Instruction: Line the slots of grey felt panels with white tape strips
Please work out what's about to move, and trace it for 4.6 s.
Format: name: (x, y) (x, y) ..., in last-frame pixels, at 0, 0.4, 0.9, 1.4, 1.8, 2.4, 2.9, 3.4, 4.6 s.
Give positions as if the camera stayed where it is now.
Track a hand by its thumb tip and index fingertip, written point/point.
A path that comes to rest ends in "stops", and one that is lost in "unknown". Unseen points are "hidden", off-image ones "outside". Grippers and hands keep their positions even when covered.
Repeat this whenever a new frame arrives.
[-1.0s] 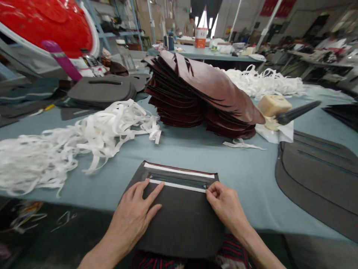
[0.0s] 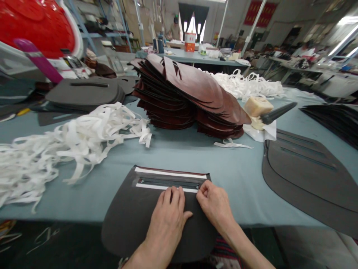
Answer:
grey felt panel with brown leather back: (159, 214) (159, 214) (163, 219) (160, 206) stops
white tape strip: (167, 188) (163, 188) (141, 199) stops
left hand: (185, 209)/(185, 189) (195, 211)/(196, 192) (123, 193)/(118, 176) (133, 180)/(131, 173) (132, 182)/(137, 171) (132, 184)/(142, 175) (146, 191)/(155, 180) (161, 199)/(170, 188) (152, 194)/(160, 181)
right hand: (203, 192)/(203, 196) (202, 192)/(203, 189) (167, 191)/(166, 190) (168, 185)/(169, 185) (148, 178)/(140, 176) (187, 197)/(176, 192) (163, 189)/(159, 186) (190, 199)/(183, 191) (185, 195)/(177, 190)

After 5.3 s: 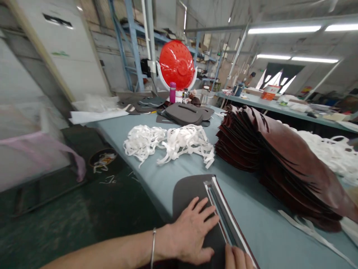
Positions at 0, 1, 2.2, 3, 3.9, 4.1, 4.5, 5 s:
white tape strip: hidden hidden (186, 187) (232, 235) (231, 247) (239, 243) outside outside
white tape strip: hidden hidden (187, 174) (208, 211) (226, 223) (219, 211) (208, 206) (181, 175)
tangled bunch of white tape strips: (142, 142) (144, 139) (157, 144) stops
left hand: (215, 256)/(221, 218) (136, 140)/(128, 134) (154, 151)/(151, 148) (208, 203)/(212, 207) (238, 227)/(242, 219) (228, 210)/(229, 219) (203, 192)/(201, 197) (180, 176)/(174, 162)

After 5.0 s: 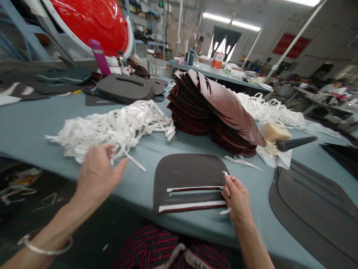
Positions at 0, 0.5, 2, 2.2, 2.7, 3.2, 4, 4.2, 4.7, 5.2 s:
white tape strip: (227, 196) (198, 219) (184, 192) (183, 192) (184, 191) (182, 191) (178, 191) stops
left hand: (129, 161)/(116, 148) (179, 187)/(184, 179) (155, 176)/(155, 179) (155, 176)/(155, 178) (159, 194)/(166, 181) (166, 203)/(172, 185) (160, 189)/(164, 181) (157, 188)/(160, 180) (157, 189)/(157, 181) (157, 187)/(161, 177)
right hand: (227, 176)/(227, 180) (188, 193)/(188, 200) (209, 207)/(211, 215) (208, 206)/(210, 214) (213, 206)/(213, 213) (212, 206)/(213, 211) (193, 190)/(191, 194) (194, 190)/(192, 194) (179, 186)/(179, 190) (170, 191)/(165, 186)

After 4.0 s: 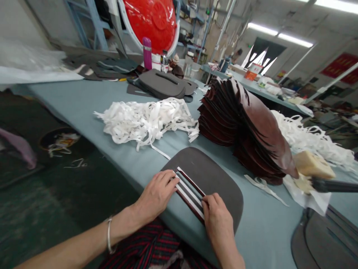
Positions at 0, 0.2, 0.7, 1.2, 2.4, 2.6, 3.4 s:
left hand: (176, 188)/(181, 181) (174, 186)/(177, 179) (173, 187)/(175, 180) (173, 185)/(179, 176) (190, 205)/(198, 201) (206, 227)/(211, 226) (204, 227)/(217, 221)
right hand: (207, 200)/(203, 204) (207, 200)/(204, 204) (193, 191)/(193, 195) (184, 193)/(180, 187) (222, 233)/(219, 226) (220, 230)/(216, 228) (224, 237)/(216, 231)

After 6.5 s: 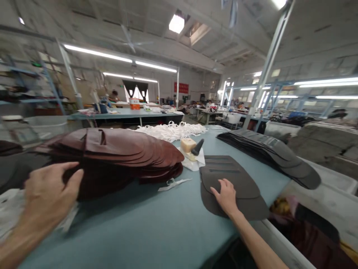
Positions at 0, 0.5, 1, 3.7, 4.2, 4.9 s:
grey felt panel with slot: (230, 176) (230, 176) (220, 187) outside stops
right hand: (214, 188)/(218, 184) (226, 183)/(227, 184) (215, 202)/(213, 196) (117, 243)/(126, 225) (30, 239)/(50, 237) (109, 250)/(122, 259)

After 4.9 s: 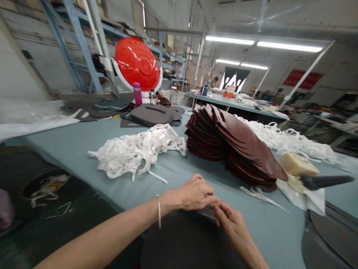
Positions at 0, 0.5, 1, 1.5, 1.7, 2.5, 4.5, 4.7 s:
white tape strip: (215, 205) (205, 236) (215, 219) (214, 217) (214, 217) (210, 211) (204, 217) (204, 217)
left hand: (214, 196)/(208, 197) (181, 216)/(175, 219) (186, 197)/(182, 202) (187, 197)/(180, 202) (186, 197)/(180, 202) (190, 219)/(198, 208) (177, 200)/(180, 200) (160, 187)/(168, 182)
right hand: (215, 204)/(217, 219) (243, 261)/outside (250, 243)/(251, 256) (253, 243)/(252, 253) (254, 245)/(253, 253) (234, 238)/(224, 222) unknown

